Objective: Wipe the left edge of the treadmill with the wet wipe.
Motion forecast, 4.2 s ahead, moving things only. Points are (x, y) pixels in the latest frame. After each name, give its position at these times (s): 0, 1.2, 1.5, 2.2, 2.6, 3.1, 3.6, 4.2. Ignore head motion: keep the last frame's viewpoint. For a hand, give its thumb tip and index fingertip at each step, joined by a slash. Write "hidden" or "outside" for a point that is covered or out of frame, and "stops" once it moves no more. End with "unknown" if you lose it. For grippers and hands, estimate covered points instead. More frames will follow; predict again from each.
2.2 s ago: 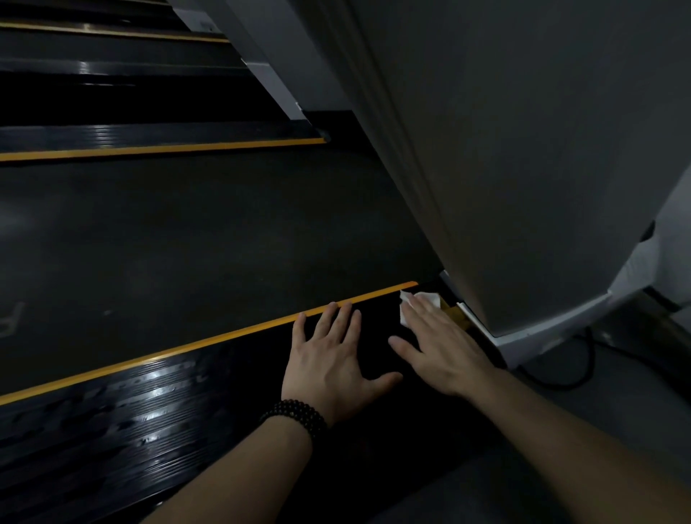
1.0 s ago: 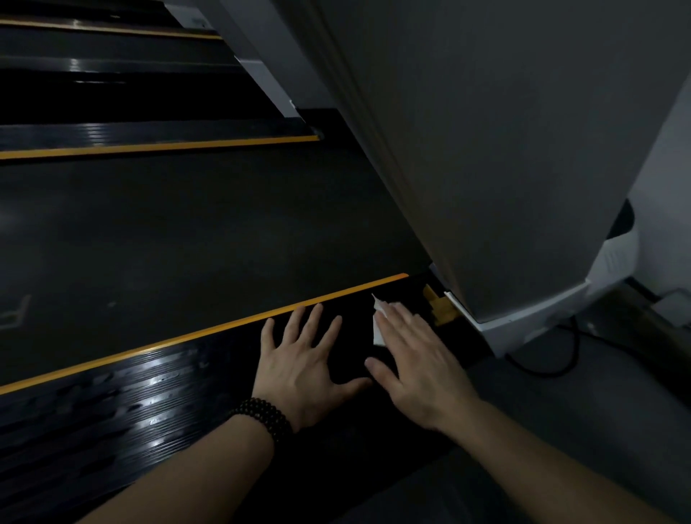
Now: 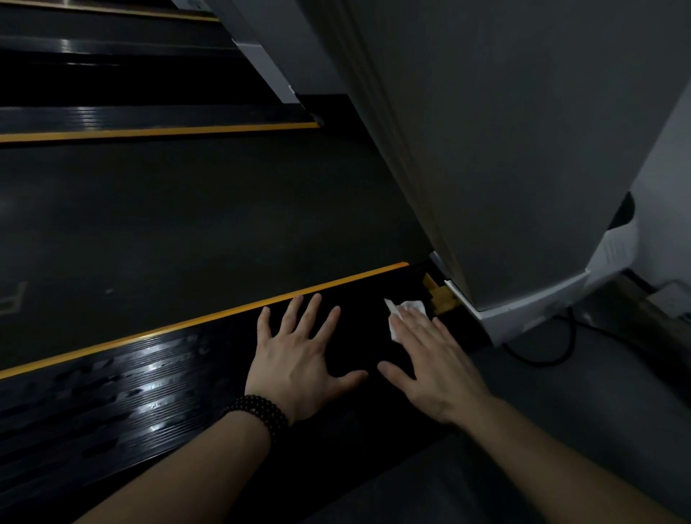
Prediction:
white wet wipe: (406, 319) (404, 317) (404, 320) (446, 323) (403, 339) (415, 325) (351, 316) outside
left hand: (365, 368)/(338, 299) (366, 368)/(337, 299) (366, 368)/(337, 299) (365, 368)/(337, 299) (366, 368)/(337, 299) (367, 367)/(338, 299) (333, 359)/(307, 294) outside
right hand: (383, 360)/(393, 306) (377, 363)/(398, 298) (378, 371)/(400, 300) (445, 364)/(444, 307) (406, 398)/(391, 329) (416, 375)/(405, 309) (339, 351)/(346, 288) outside

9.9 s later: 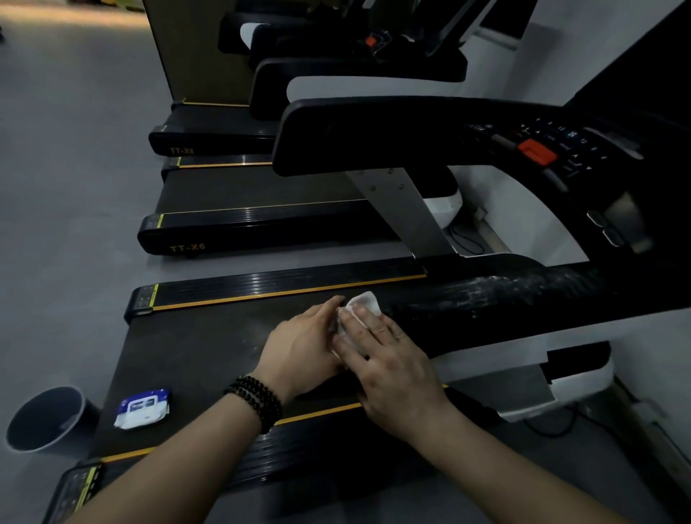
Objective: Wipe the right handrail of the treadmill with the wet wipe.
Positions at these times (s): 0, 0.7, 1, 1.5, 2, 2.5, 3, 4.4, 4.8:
white wet wipe: (360, 311) (381, 309) (386, 320) (381, 310) (387, 304) (394, 307) (406, 302) (418, 310) (417, 310)
left hand: (355, 345)/(344, 287) (362, 349)/(344, 288) (367, 349)/(350, 294) (369, 350)/(350, 301) (390, 340)/(364, 308) (404, 335)/(373, 302) (415, 331)/(383, 291) (434, 337)/(392, 284) (433, 338)/(393, 283)
right hand: (359, 376)/(335, 330) (389, 365)/(369, 295) (407, 382)/(378, 309) (396, 365)/(375, 295) (402, 362)/(377, 291) (411, 367)/(383, 302) (419, 360)/(395, 290) (436, 366)/(412, 299) (443, 366)/(412, 300)

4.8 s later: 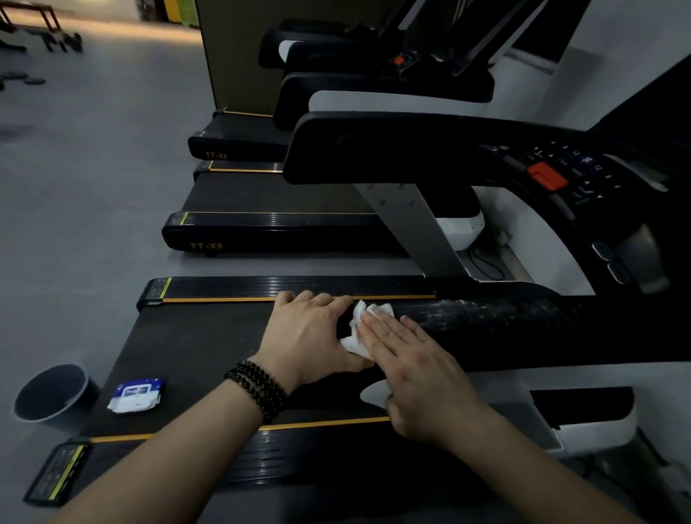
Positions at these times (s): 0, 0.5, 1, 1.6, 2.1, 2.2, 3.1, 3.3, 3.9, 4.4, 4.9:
white wet wipe: (367, 326) (369, 319) (363, 312) (367, 317) (373, 322) (370, 325) (422, 320) (419, 312) (411, 323) (414, 309) (405, 307)
left hand: (378, 358)/(353, 297) (378, 359)/(356, 298) (379, 357)/(355, 308) (380, 360)/(348, 317) (382, 359)/(360, 292) (381, 356)/(358, 295) (423, 356)/(378, 312) (423, 355)/(379, 313) (420, 353)/(377, 313) (423, 356)/(381, 316) (420, 352)/(378, 319)
right hand: (387, 389)/(362, 316) (381, 382)/(364, 306) (367, 385)/(353, 303) (381, 374)/(360, 299) (393, 385)/(366, 310) (386, 393)/(360, 320) (432, 402)/(413, 328) (425, 390)/(407, 319) (434, 402)/(404, 330) (426, 381)/(402, 310) (414, 385)/(390, 311)

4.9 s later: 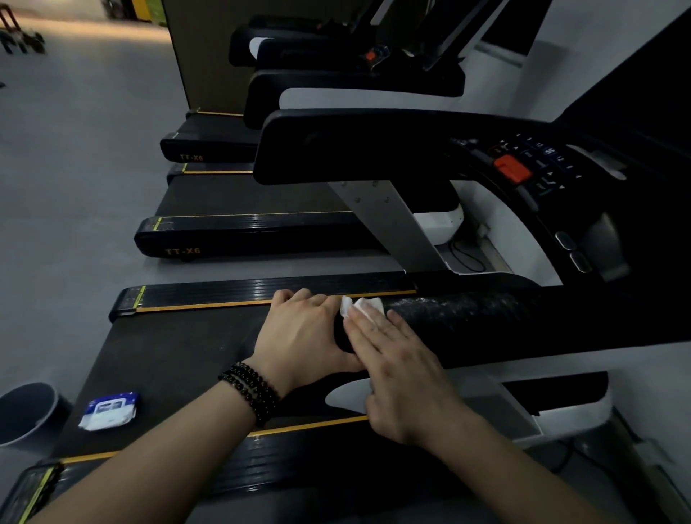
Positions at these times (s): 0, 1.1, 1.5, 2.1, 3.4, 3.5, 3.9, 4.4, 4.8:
white wet wipe: (362, 309) (362, 301) (364, 307) (366, 302) (414, 298) (411, 293) (408, 297) (403, 302) (399, 316)
left hand: (377, 354)/(338, 322) (374, 358)/(345, 312) (376, 359)/(344, 319) (376, 357)/(347, 313) (409, 353)/(368, 312) (408, 354)/(368, 310) (409, 352)/(369, 309) stops
right hand: (372, 389)/(347, 314) (363, 364)/(348, 297) (365, 378)/(348, 309) (350, 372)/(349, 303) (408, 361)/(395, 300) (395, 353)/(389, 290) (388, 357)/(385, 293) (390, 383)/(385, 308) (392, 410)/(386, 326)

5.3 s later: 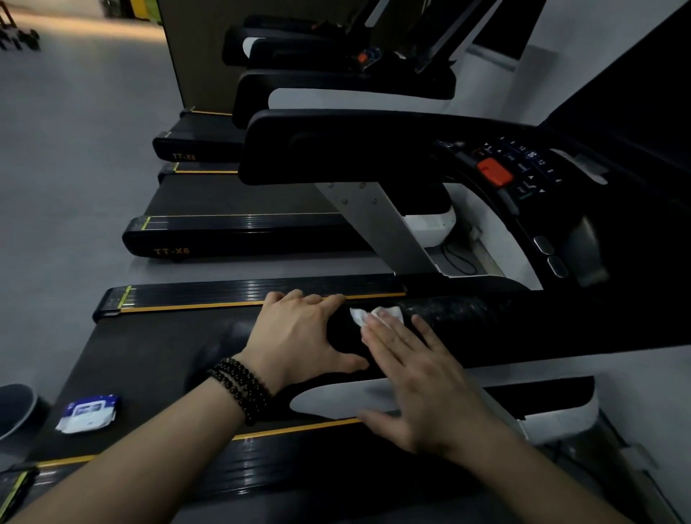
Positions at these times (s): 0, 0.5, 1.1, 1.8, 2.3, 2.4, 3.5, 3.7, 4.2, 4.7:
white wet wipe: (377, 318) (374, 322) (386, 320) (424, 319) (413, 308) (415, 324) (417, 324) (419, 309) (425, 324) (420, 303)
left hand: (371, 360)/(344, 298) (374, 358)/(345, 305) (391, 355)/(355, 313) (418, 350)/(368, 314) (421, 349)/(368, 318) (421, 348)/(367, 318) (424, 348)/(370, 318) stops
right hand: (357, 412)/(365, 325) (360, 422)/(361, 335) (377, 409)/(371, 330) (421, 404)/(412, 329) (411, 393)/(398, 319) (422, 409)/(403, 331) (437, 407)/(408, 335) (430, 387)/(403, 318) (446, 395)/(413, 334) (430, 378)/(403, 301)

